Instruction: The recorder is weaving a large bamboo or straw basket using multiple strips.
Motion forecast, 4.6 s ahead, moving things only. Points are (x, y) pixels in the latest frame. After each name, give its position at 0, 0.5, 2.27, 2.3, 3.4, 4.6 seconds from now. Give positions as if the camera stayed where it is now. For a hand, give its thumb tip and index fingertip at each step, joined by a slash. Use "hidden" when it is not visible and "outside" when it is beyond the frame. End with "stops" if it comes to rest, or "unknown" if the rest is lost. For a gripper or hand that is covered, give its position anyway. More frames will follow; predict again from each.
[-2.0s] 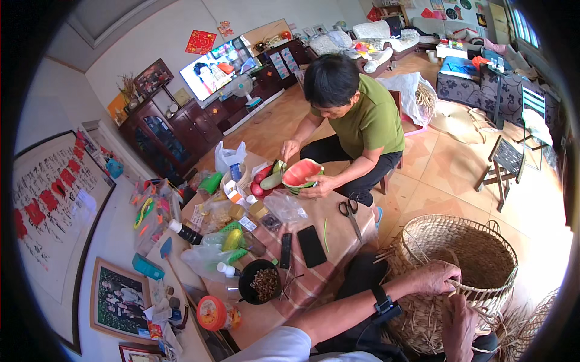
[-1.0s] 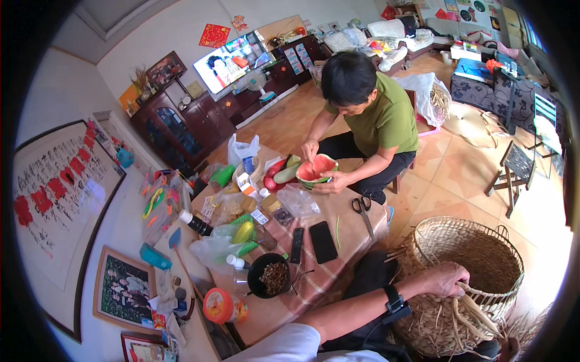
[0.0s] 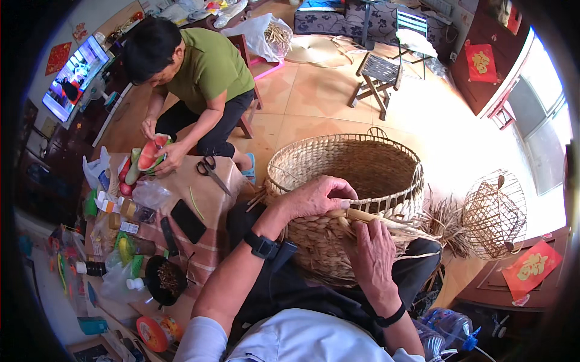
straw weaving strip: (345, 225) (346, 236) hidden hidden (359, 203) (362, 188)
left hand: (350, 206)/(353, 201) (347, 213)/(356, 203) (360, 208)/(356, 212) (359, 205)/(354, 211) (357, 199)/(352, 201) (349, 208)/(342, 198)
right hand: (349, 240)/(357, 227) (345, 251)/(349, 244) (362, 214)/(365, 209) (363, 214)/(366, 209) (367, 221)/(368, 214) (372, 170)/(373, 169)

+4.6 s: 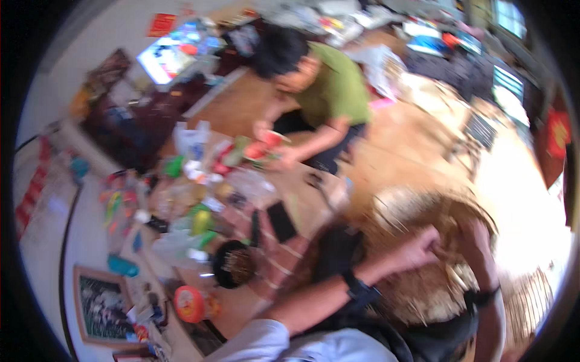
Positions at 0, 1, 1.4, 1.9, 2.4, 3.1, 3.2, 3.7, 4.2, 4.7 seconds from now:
large woven straw basket: (430, 253) (435, 252) (441, 252) (443, 252) (442, 251) (428, 247) (427, 247) (431, 248) (440, 253) (440, 254)
straw weaving strip: (453, 244) (475, 237) (480, 245) (455, 252) (448, 261) (454, 262) (453, 262) (440, 259) (449, 290) (464, 281)
left hand: (438, 259)/(436, 247) (443, 261)/(446, 249) (444, 260)/(447, 252) (446, 262)/(439, 266) (437, 261)/(432, 254) (447, 262)/(443, 255) (447, 261)/(442, 254) (437, 259)/(437, 253) stops
right hand: (465, 231)/(465, 230) (466, 268)/(468, 266) (447, 281)/(453, 274) (444, 280)/(454, 262) (444, 273)/(449, 265) (452, 271)/(459, 273) (452, 271)/(458, 273) (438, 275)/(442, 267) (451, 327)/(455, 315) (471, 307)/(477, 296)

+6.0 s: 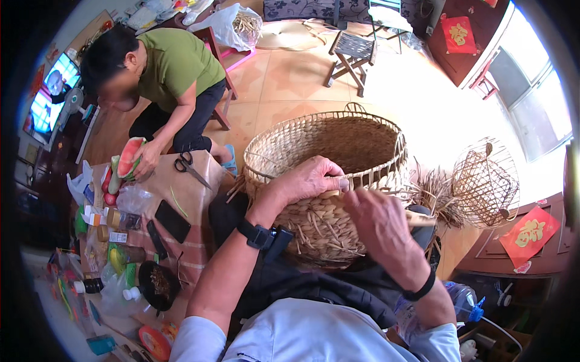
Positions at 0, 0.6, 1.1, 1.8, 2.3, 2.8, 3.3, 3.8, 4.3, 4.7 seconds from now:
straw weaving strip: (352, 195) (357, 185) (352, 181) (342, 179) (340, 177) (334, 155) (356, 147) (370, 145) (379, 151) (374, 168)
straw weaving strip: (417, 218) (417, 218) (417, 218) (356, 194) (376, 204) stops
left hand: (349, 187)/(341, 191) (346, 192)/(339, 182) (344, 185)/(346, 179) (341, 171)/(339, 178) (339, 167)/(337, 165) (330, 154)/(317, 141) (344, 184)/(334, 175) (349, 181)/(344, 170) (355, 178)/(349, 171) (356, 183)/(356, 176)
right hand: (351, 207)/(353, 202) (364, 193)/(368, 193) (365, 196)/(366, 192) (368, 203)/(373, 208) (349, 226)/(360, 223) (345, 169)/(358, 175) (369, 130)/(366, 126) (396, 122)/(392, 111) (371, 198)/(376, 197) (371, 197)/(373, 190)

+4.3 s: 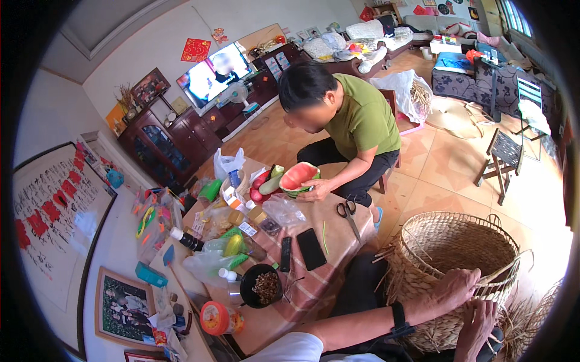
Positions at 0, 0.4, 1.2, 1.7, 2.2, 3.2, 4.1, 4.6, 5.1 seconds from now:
straw weaving strip: (498, 271) (489, 283) (486, 273) (485, 274) (481, 276) (486, 313) (504, 301) (488, 302) (492, 305)
straw weaving strip: (474, 313) (474, 313) (474, 313) (474, 313) (474, 313) (474, 313) (474, 313) (457, 314) (455, 311)
left hand: (471, 286)/(470, 279) (470, 290)/(473, 284) (481, 271)/(464, 289) (465, 289)/(463, 281) (461, 297)/(463, 283) (462, 294)/(460, 284) (472, 290)/(466, 285) (473, 291)/(466, 287) (474, 292)/(465, 291)
right hand: (474, 307)/(477, 307) (474, 306)/(478, 300) (462, 307)/(472, 293) (461, 307)/(467, 300) (470, 309)/(475, 308) (510, 332)/(512, 330) (460, 313)/(466, 308) (453, 321)/(460, 315) (454, 320)/(454, 322)

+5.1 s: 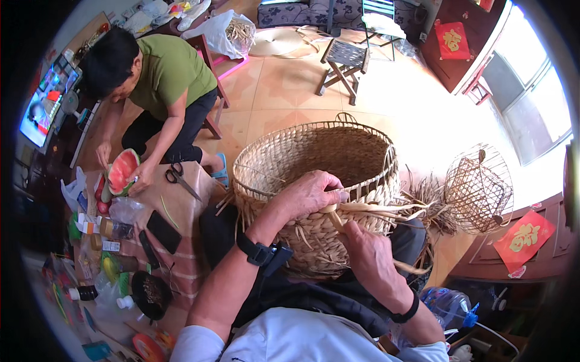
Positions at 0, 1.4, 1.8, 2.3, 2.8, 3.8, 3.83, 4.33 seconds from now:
straw weaving strip: (376, 209) (403, 232) (403, 232) (349, 219) (372, 213) stops
straw weaving strip: (339, 224) (347, 196) (347, 193) (340, 195) (329, 170) (370, 169) (368, 173) (374, 177)
left hand: (349, 196)/(339, 199) (343, 195)/(349, 197) (344, 187)/(339, 195) (339, 181)/(332, 182) (324, 192)/(308, 175) (342, 198)/(343, 186) (343, 197)/(344, 185) (347, 203)/(354, 196)
right hand: (342, 235)/(345, 236) (350, 201)/(359, 202) (353, 201)/(365, 201) (356, 207)/(365, 211) (338, 182)/(345, 182) (383, 161)/(385, 161) (379, 176)/(382, 177) (359, 215)/(366, 200)

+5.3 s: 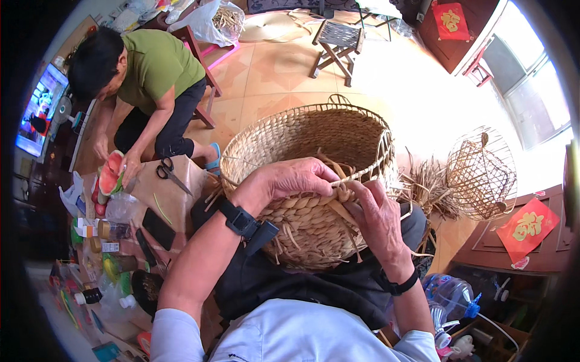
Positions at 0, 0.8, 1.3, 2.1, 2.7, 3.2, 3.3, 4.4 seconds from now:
straw weaving strip: (343, 212) (343, 212) (343, 212) (343, 212) (343, 212) (351, 235) (352, 234) (350, 182)
straw weaving strip: (340, 181) (339, 186) (346, 197) (392, 200) (380, 192) (375, 195) (376, 194) (424, 217)
left hand: (331, 197)/(344, 195) (336, 191)/(329, 180) (334, 189)/(330, 181) (333, 192)/(332, 183) (338, 189)/(337, 185) (344, 187)/(341, 182) (345, 187)/(341, 182) (350, 189)/(342, 183)
right hand: (351, 205)/(352, 184) (342, 205)/(346, 198) (354, 220)/(357, 210) (446, 201)/(446, 202) (339, 214)/(353, 204) (343, 214)/(334, 223) (347, 212)/(335, 221) (364, 189)/(366, 187)

